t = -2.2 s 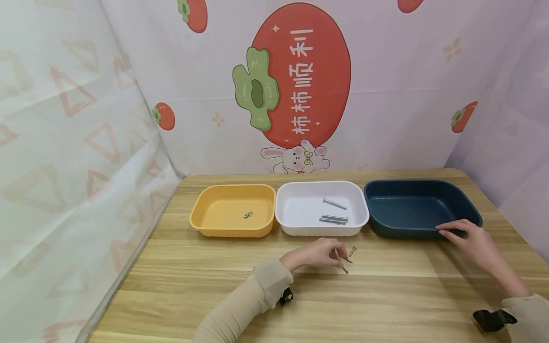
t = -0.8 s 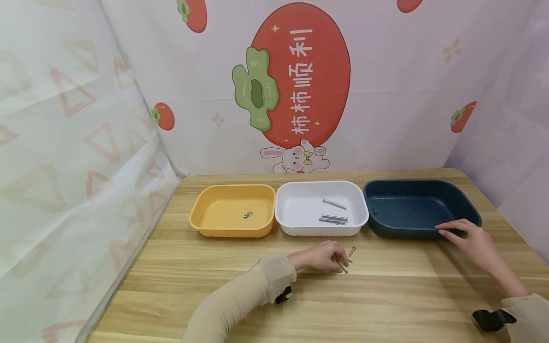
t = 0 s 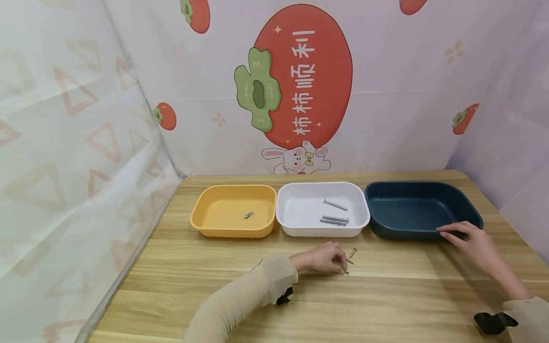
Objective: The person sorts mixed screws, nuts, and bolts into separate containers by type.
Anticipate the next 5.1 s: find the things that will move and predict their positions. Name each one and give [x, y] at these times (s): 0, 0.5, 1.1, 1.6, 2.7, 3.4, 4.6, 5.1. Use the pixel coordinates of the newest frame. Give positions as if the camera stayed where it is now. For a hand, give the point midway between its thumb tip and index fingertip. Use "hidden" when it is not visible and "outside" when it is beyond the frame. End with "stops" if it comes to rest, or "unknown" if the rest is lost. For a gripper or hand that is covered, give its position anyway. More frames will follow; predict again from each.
brass screw: [345, 271] [347, 267] [356, 262] [364, 256] [385, 229] [394, 219] hidden hidden
left hand: [346, 274] [347, 269] [356, 264] [366, 260] [389, 231] [396, 221] [397, 222] [391, 227]

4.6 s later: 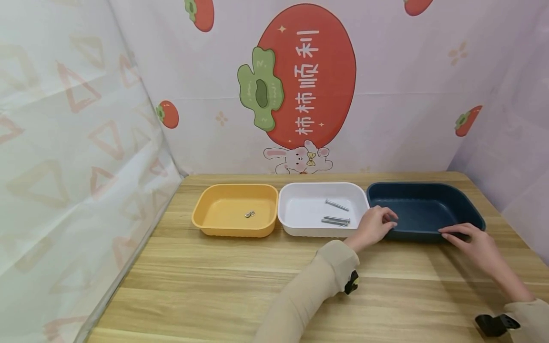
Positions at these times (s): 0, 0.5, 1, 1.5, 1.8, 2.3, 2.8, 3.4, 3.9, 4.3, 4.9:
left hand: [400, 223] [393, 228] [385, 242] [375, 251] [367, 256] [356, 260] [352, 261] stops

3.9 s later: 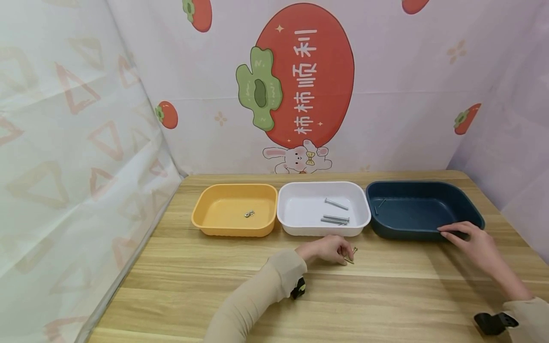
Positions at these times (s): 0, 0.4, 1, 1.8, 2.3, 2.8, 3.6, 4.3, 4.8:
brass screw: [349, 260] [349, 261] [350, 261] [358, 249] [369, 243] [377, 234] [384, 221] [387, 215] [389, 215]
left hand: [350, 264] [350, 265] [350, 263] [362, 251] [371, 243] [378, 236] [385, 224] [390, 217] [391, 218]

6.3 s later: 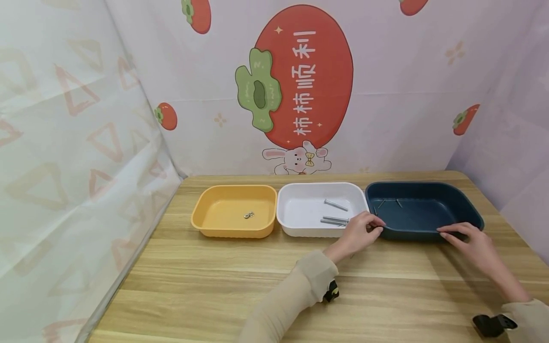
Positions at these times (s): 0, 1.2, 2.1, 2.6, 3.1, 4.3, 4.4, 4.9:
brass screw: [353, 253] [353, 253] [353, 253] [355, 251] [356, 252] [364, 253] [365, 253] [375, 251]
left hand: [385, 229] [366, 250] [360, 255] [360, 257] [361, 257] [368, 257] [369, 256] [379, 255]

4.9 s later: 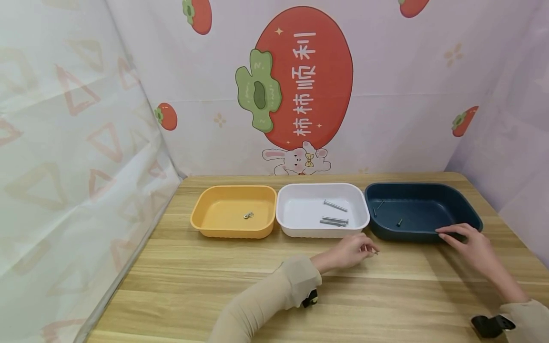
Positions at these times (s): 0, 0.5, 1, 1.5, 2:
brass screw: [374, 252] [381, 246] [385, 235] [388, 225] [392, 219]
left hand: [378, 255] [384, 248] [389, 237] [392, 227] [396, 220]

